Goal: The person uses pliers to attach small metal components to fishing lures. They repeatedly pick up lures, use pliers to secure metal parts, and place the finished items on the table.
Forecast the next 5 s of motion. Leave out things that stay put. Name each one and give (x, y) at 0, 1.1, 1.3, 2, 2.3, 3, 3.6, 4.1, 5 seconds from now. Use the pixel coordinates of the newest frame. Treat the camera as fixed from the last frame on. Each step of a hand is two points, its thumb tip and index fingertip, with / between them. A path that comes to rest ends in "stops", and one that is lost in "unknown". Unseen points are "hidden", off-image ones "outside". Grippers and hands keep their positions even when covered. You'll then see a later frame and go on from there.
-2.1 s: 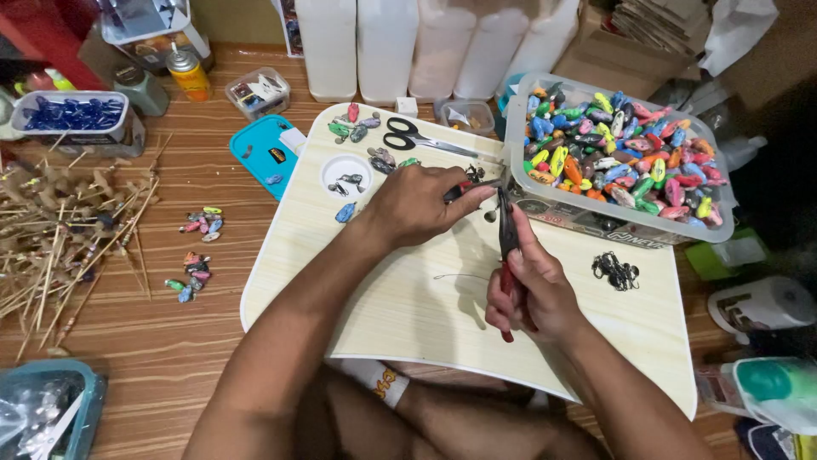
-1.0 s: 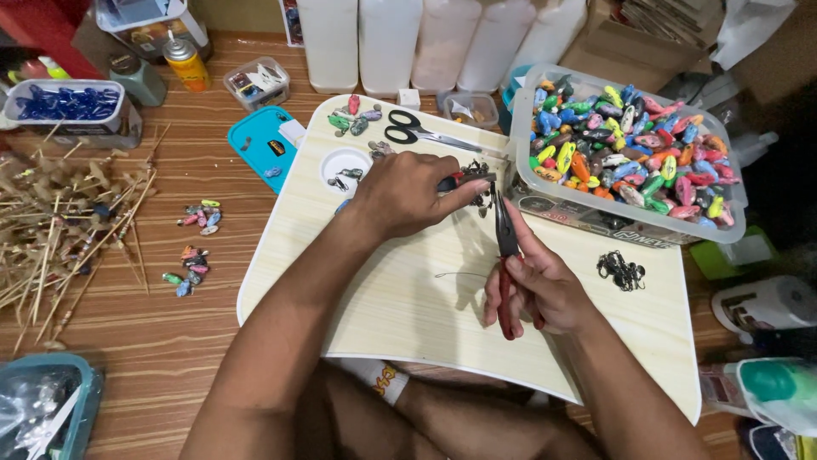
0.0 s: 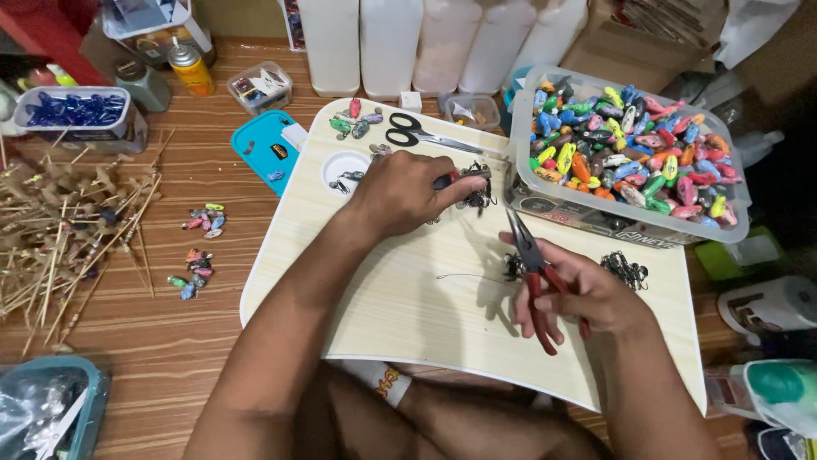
red-handled long-nose pliers: (535, 266) (547, 243) (543, 247) (538, 245) (552, 237) (553, 236) (607, 213) (601, 214) (550, 244)
small red-and-black pliers: (447, 180) (453, 194) (456, 199) (454, 197) (453, 195) (461, 199) (484, 231) (484, 247) (468, 256)
black hook with spinner blade: (485, 194) (490, 213) (492, 224) (493, 220) (494, 219) (502, 221) (544, 224) (542, 233) (501, 203)
left hand: (476, 184)/(444, 188) (483, 202)/(452, 199) (485, 209)/(454, 203) (483, 204)/(451, 211) (484, 202)/(449, 208) (490, 204)/(456, 209) (493, 245)/(478, 229) (499, 258)/(485, 230) (500, 218)/(518, 192)
right hand: (539, 305)/(505, 236) (550, 262)/(530, 223) (547, 263)/(526, 230) (546, 270)/(530, 235) (545, 255)/(533, 220) (524, 248)/(520, 237) (568, 215)/(564, 226) (571, 213)/(563, 231) (552, 260)/(537, 235)

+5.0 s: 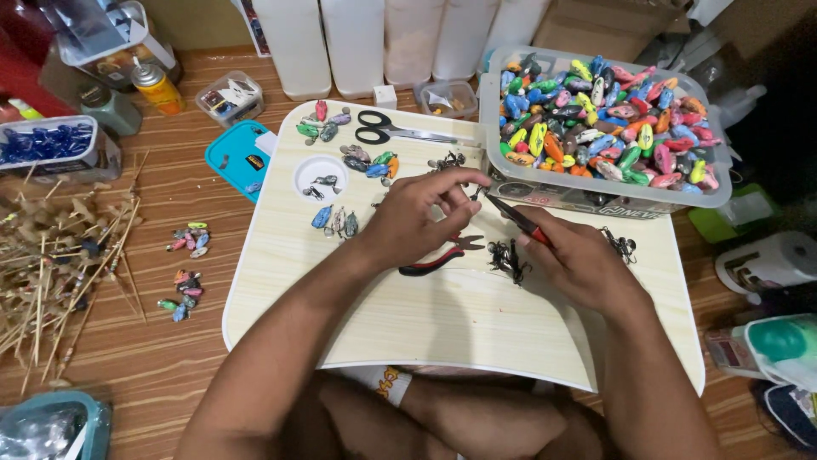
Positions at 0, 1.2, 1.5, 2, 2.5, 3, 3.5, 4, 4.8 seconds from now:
red-handled long-nose pliers: (530, 229) (521, 231) (521, 225) (524, 227) (522, 232) (526, 233) (563, 226) (628, 227) (550, 251)
small red-and-black pliers: (442, 252) (442, 252) (442, 252) (442, 252) (442, 252) (442, 252) (442, 252) (442, 252) (478, 243)
black hook with spinner blade: (474, 193) (465, 200) (467, 195) (471, 202) (468, 201) (463, 197) (529, 242) hidden hidden
left hand: (472, 209)/(487, 181) (464, 210)/(487, 194) (462, 205)/(486, 185) (462, 205)/(489, 189) (462, 210)/(491, 191) (454, 206)/(479, 185) (501, 251)/(502, 225) (529, 289)/(538, 269) (462, 269)/(469, 224)
right hand: (534, 246)/(516, 222) (513, 249)/(503, 231) (516, 242)/(506, 218) (520, 242)/(507, 216) (514, 238)/(502, 216) (524, 249)/(514, 223) (541, 254)/(549, 249) (621, 250)/(628, 245) (540, 273)/(537, 265)

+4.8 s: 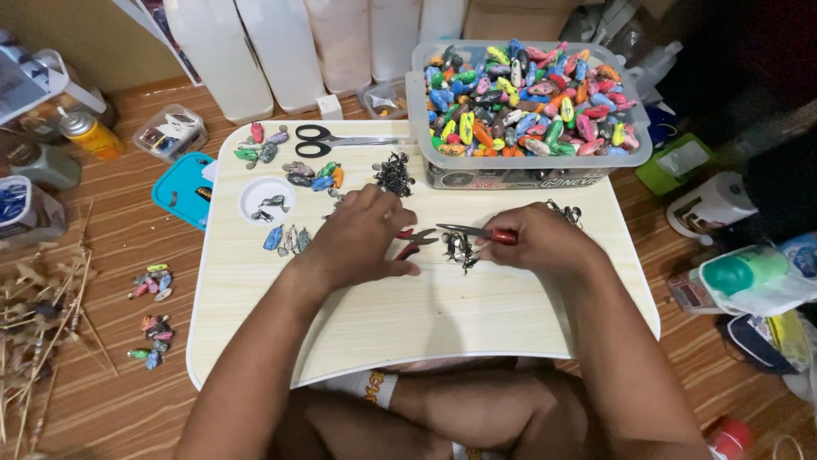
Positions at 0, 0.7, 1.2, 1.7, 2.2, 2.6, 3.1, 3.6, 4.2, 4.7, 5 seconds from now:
red-handled long-nose pliers: (492, 235) (501, 231) (502, 214) (497, 211) (496, 210) (512, 200) (492, 207) (485, 215) (480, 212) (478, 209) (462, 190)
small red-and-black pliers: (406, 241) (386, 232) (385, 206) (398, 223) (401, 232) (401, 238) (313, 220) (307, 222) (309, 223) (314, 222) (282, 201)
black hook with spinner blade: hidden (477, 258) (469, 239) (462, 235) (461, 232) (472, 214) (442, 199) (438, 204) (434, 205) (432, 203) (388, 184)
black hook with spinner blade: hidden hidden hidden hidden (448, 250) (442, 268) stops
left hand: (409, 267)/(410, 223) (399, 255)/(388, 222) (409, 211)/(422, 202) (444, 239)/(442, 215) (438, 248)/(438, 226) (443, 247)/(433, 237) (394, 207)/(407, 206) (393, 221)/(394, 221) (393, 218)/(394, 218) (397, 214)/(390, 218) (365, 187)/(348, 191)
right hand: (486, 258)/(482, 251) (497, 256)/(503, 256) (486, 240)/(490, 243) (479, 230)/(482, 231) (477, 227)/(480, 230) (487, 212)/(491, 221) (458, 199)/(463, 209) (451, 205)/(457, 212) (447, 206)/(452, 213) (446, 204)/(449, 208) (450, 210)/(439, 183)

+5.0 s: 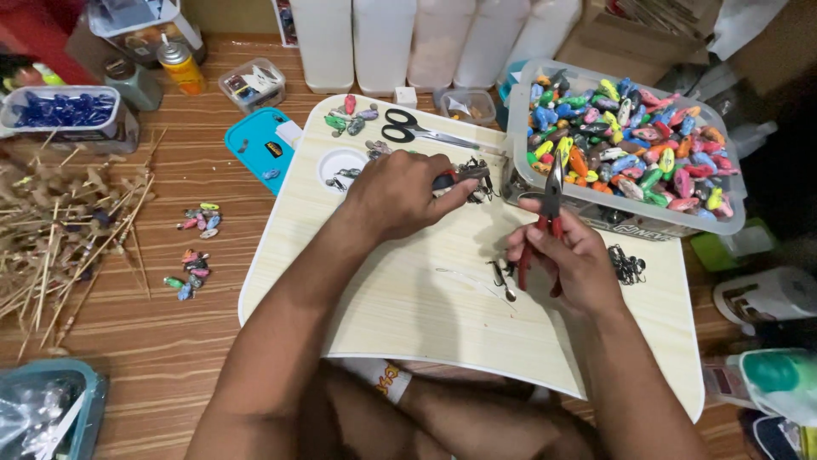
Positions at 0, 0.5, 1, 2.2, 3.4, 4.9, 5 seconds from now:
red-handled long-nose pliers: (550, 215) (498, 246) (495, 246) (502, 252) (503, 237) (522, 247) (523, 247)
small red-and-black pliers: (447, 181) (425, 170) (430, 180) (432, 174) (453, 182) (439, 205) (440, 205)
black hook with spinner blade: (486, 189) (466, 183) (467, 196) (475, 191) (492, 190) (474, 232) (476, 228)
left hand: (468, 186)/(441, 185) (446, 180)/(421, 178) (453, 188)/(426, 186) (461, 180)/(430, 182) (485, 186)/(452, 191) (462, 220)/(431, 210) (462, 220)/(431, 210)
right hand: (534, 231)/(527, 202) (504, 262)/(498, 200) (501, 259)/(491, 201) (500, 270)/(497, 203) (505, 244)/(514, 190) (540, 267)/(516, 243) (541, 267)/(516, 242)

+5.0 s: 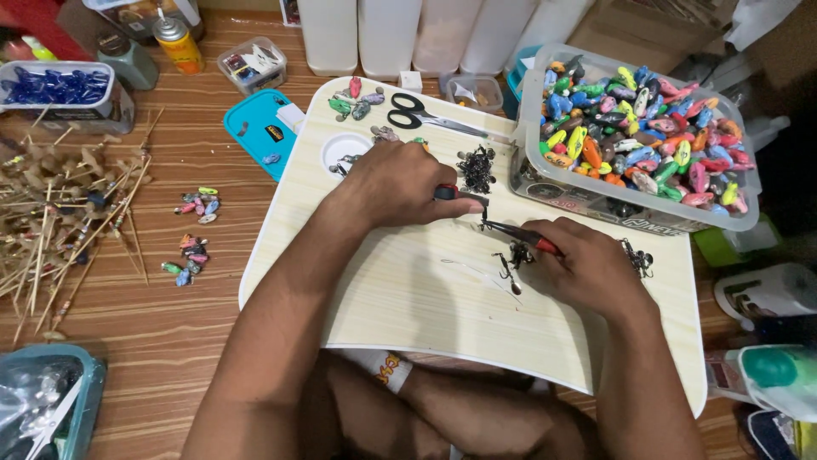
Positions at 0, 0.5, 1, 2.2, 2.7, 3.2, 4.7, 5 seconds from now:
red-handled long-nose pliers: (531, 239) (531, 241) (565, 227) (607, 211) (592, 212) (570, 234) (554, 244) (542, 245)
small red-and-black pliers: (449, 193) (450, 195) (457, 183) (493, 230) (460, 251) stops
black hook with spinner blade: (484, 218) (483, 223) (505, 201) (545, 225) (530, 216) (525, 202) (517, 215) (509, 215)
left hand: (472, 209)/(439, 199) (472, 211)/(441, 201) (487, 193)/(452, 198) (496, 243)/(481, 219) (522, 215)/(538, 185) (520, 218)/(538, 191) (511, 225)/(537, 208) (506, 223)/(532, 208)
right hand: (549, 259)/(525, 233) (544, 262)/(530, 241) (552, 235)/(547, 224) (573, 206)/(568, 222) (563, 218)/(560, 203) (570, 256)/(561, 217) (548, 259)/(536, 230) (533, 260)/(525, 245)

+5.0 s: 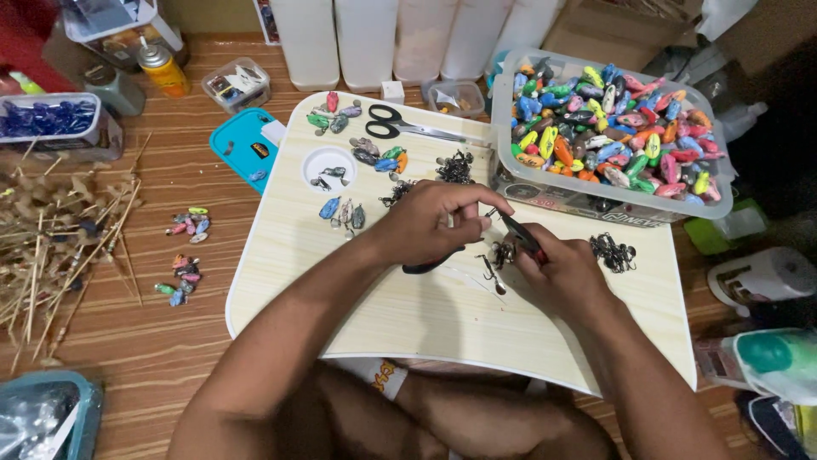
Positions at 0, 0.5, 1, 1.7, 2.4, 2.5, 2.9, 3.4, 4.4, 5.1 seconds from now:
red-handled long-nose pliers: (526, 240) (523, 236) (556, 211) (550, 244) (551, 232) (552, 221) (510, 226) (493, 239) stops
black hook with spinner blade: (489, 213) (480, 205) (497, 213) (493, 215) (492, 210) (484, 200) (466, 176) (465, 181) (471, 189) (473, 186)
left hand: (483, 221)/(507, 205) (470, 213)/(496, 198) (478, 214)/(491, 206) (484, 202)/(499, 189) (481, 192)/(495, 178) (482, 188)/(494, 172) (461, 163)/(473, 144) (462, 164)/(472, 147) (470, 174)/(472, 165) (471, 167)/(478, 168)
right hand: (519, 255)/(509, 242) (515, 252)/(505, 232) (523, 222)/(522, 199) (499, 228)/(504, 222) (502, 228)/(508, 216) (511, 225)/(511, 214) (507, 246)/(496, 193) (498, 254)/(476, 207) (499, 243)/(471, 213) (481, 260)/(468, 225)

